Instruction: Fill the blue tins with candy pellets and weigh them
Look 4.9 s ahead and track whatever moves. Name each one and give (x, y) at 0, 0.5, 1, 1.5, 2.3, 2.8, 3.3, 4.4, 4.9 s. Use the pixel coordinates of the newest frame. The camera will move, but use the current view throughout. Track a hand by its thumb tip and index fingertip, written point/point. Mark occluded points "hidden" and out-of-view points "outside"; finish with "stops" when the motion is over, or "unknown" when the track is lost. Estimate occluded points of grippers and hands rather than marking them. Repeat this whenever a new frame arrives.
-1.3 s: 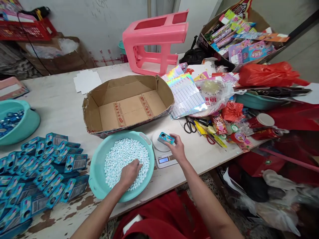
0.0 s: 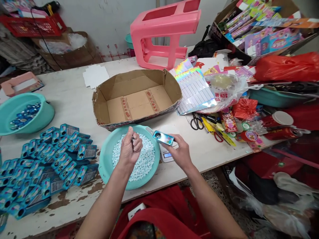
blue candy tin: (163, 138) (147, 147) (149, 144) (174, 135) (174, 136) (174, 136) (175, 137) (172, 133) (170, 134)
handful of white candy pellets: hidden hidden hidden hidden hidden (128, 164) (129, 152) hidden hidden
left hand: (134, 128)/(135, 138) (132, 130)/(135, 137) (129, 130)/(133, 132) (135, 147)/(133, 150) (136, 166)/(138, 166) (132, 168)/(132, 166) (128, 143)/(129, 148) (133, 147)/(132, 145) (132, 150)/(132, 149)
right hand: (164, 144)/(166, 136) (146, 152)/(147, 144) (151, 150)/(152, 142) (174, 139)/(178, 133) (186, 152)/(187, 150) (184, 152)/(186, 149) (172, 140)/(176, 134) (171, 136)/(174, 130) (188, 144)/(189, 140)

